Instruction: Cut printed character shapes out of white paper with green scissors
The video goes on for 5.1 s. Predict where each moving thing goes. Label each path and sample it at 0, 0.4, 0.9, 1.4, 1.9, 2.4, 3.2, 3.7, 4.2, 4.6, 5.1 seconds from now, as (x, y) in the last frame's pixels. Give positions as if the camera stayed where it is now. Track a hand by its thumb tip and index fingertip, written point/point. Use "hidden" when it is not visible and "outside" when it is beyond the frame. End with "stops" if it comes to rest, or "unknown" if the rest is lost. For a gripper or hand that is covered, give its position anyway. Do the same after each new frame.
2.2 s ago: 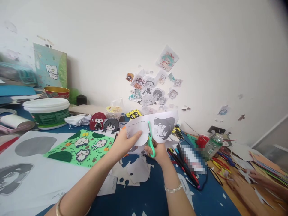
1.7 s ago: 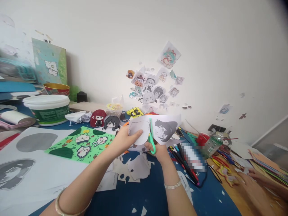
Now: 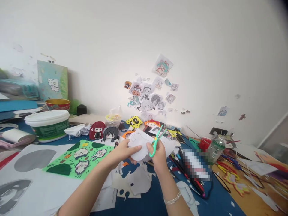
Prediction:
green scissors: (155, 143) (146, 151) (150, 149) (150, 149) (149, 149) (148, 150) (146, 151) (146, 153) (145, 153) stops
white paper with character outline: (140, 144) (136, 136) (139, 139) (138, 139) (138, 138) (136, 138) (133, 138) (132, 140) (131, 141) (129, 142) (128, 142)
left hand: (143, 146)/(142, 148) (139, 136)/(135, 141) (142, 140)/(139, 145) (140, 139)/(137, 143) (140, 139)/(138, 145) (140, 138)/(135, 142) (138, 138)/(133, 142) (137, 141)/(131, 145) (135, 140)/(128, 145) stops
right hand: (147, 142)/(150, 138) (139, 153)/(139, 150) (142, 151)/(143, 151) (142, 151)/(142, 150) (142, 151)/(142, 149) (140, 154)/(140, 150) (138, 157)/(140, 153) (138, 157)/(140, 154) (137, 160)/(139, 157) (136, 162)/(139, 159) (136, 163)/(139, 160)

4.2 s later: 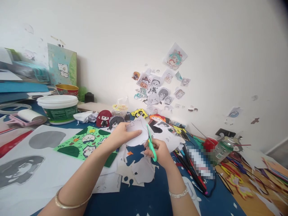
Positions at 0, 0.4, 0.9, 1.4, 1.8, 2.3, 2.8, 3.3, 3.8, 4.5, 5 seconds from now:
white paper with character outline: (138, 131) (136, 132) (136, 132) (135, 134) (135, 135) (136, 136) (138, 137) (140, 138) (141, 138) (142, 141) (139, 141)
left hand: (142, 131)/(134, 135) (142, 131)/(135, 135) (142, 130)/(136, 134) (141, 132)/(132, 135) (140, 133)/(134, 137) (141, 135)/(138, 137) (143, 135)/(140, 136) (146, 132)/(143, 136) (147, 130)/(144, 136) (148, 133)/(145, 138) (146, 136)/(143, 136)

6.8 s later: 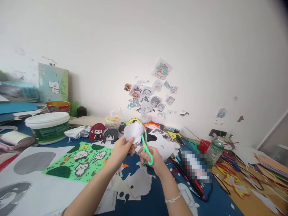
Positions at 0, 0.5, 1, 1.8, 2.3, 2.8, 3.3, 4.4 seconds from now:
green scissors: (146, 149) (150, 148) (151, 147) (150, 148) (146, 151) (143, 154) stops
left hand: (136, 136)/(134, 143) (140, 139)/(137, 148) (139, 140)/(138, 148) (140, 140)/(138, 145) (138, 138)/(133, 145) (137, 137)/(132, 141) stops
right hand: (140, 153)/(139, 154) (144, 148)/(143, 150) (145, 148)/(144, 149) (143, 149)/(144, 151) (139, 156)/(141, 156) (137, 163)/(138, 161) (136, 163)/(139, 161) (136, 166)/(138, 163)

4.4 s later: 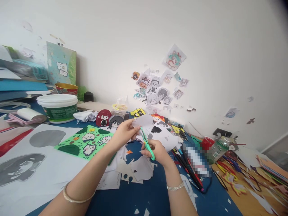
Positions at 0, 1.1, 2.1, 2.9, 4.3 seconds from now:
green scissors: (147, 145) (147, 145) (155, 140) (154, 139) (152, 141)
left hand: (143, 126)/(139, 128) (143, 126)/(139, 130) (150, 132)/(148, 132) (148, 131)/(144, 139) (144, 132)/(136, 140)
right hand: (141, 152)/(142, 150) (141, 154)/(142, 151) (147, 142)/(148, 140) (147, 143)/(149, 140) (144, 146)/(147, 144)

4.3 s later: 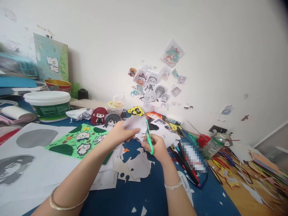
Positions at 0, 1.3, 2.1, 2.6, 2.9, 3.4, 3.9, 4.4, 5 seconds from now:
green scissors: (149, 139) (146, 143) (149, 138) (150, 137) (151, 137) (149, 138) (145, 140) stops
white paper with character outline: (136, 125) (135, 120) (137, 121) (139, 122) (141, 124) (138, 119) (137, 118) (139, 116) (142, 119)
left hand: (141, 130)/(133, 138) (139, 127)/(131, 134) (143, 127)/(138, 137) (146, 129)/(140, 138) (146, 131)/(141, 142) (141, 125)/(135, 133) (140, 124)/(135, 135) (140, 123)/(136, 132) (140, 125)/(133, 133)
right hand: (141, 145)/(144, 142) (139, 149)/(141, 146) (141, 141)/(142, 141) (142, 139)/(143, 139) (144, 138)/(143, 139) (140, 142)/(143, 140) (137, 145)/(140, 144) (136, 147)/(140, 145) (137, 148)/(139, 146)

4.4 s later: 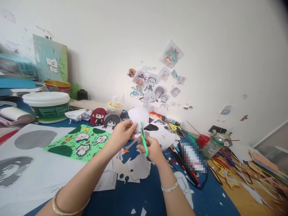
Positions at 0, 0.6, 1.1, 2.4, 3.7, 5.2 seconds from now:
green scissors: (144, 141) (143, 142) (144, 142) (146, 141) (148, 141) (150, 144)
white paper with character outline: (139, 117) (141, 119) (142, 120) (141, 121) (139, 125) (138, 132)
left hand: (139, 124)/(135, 132) (139, 126)/(132, 134) (140, 126)/(133, 134) (142, 129)/(135, 137) (145, 133)/(138, 140) (143, 130)/(139, 135)
right hand: (135, 147)/(140, 146) (137, 149)/(138, 147) (137, 148)/(139, 146) (137, 147)/(140, 144) (141, 145)/(141, 141) (141, 147)/(142, 145)

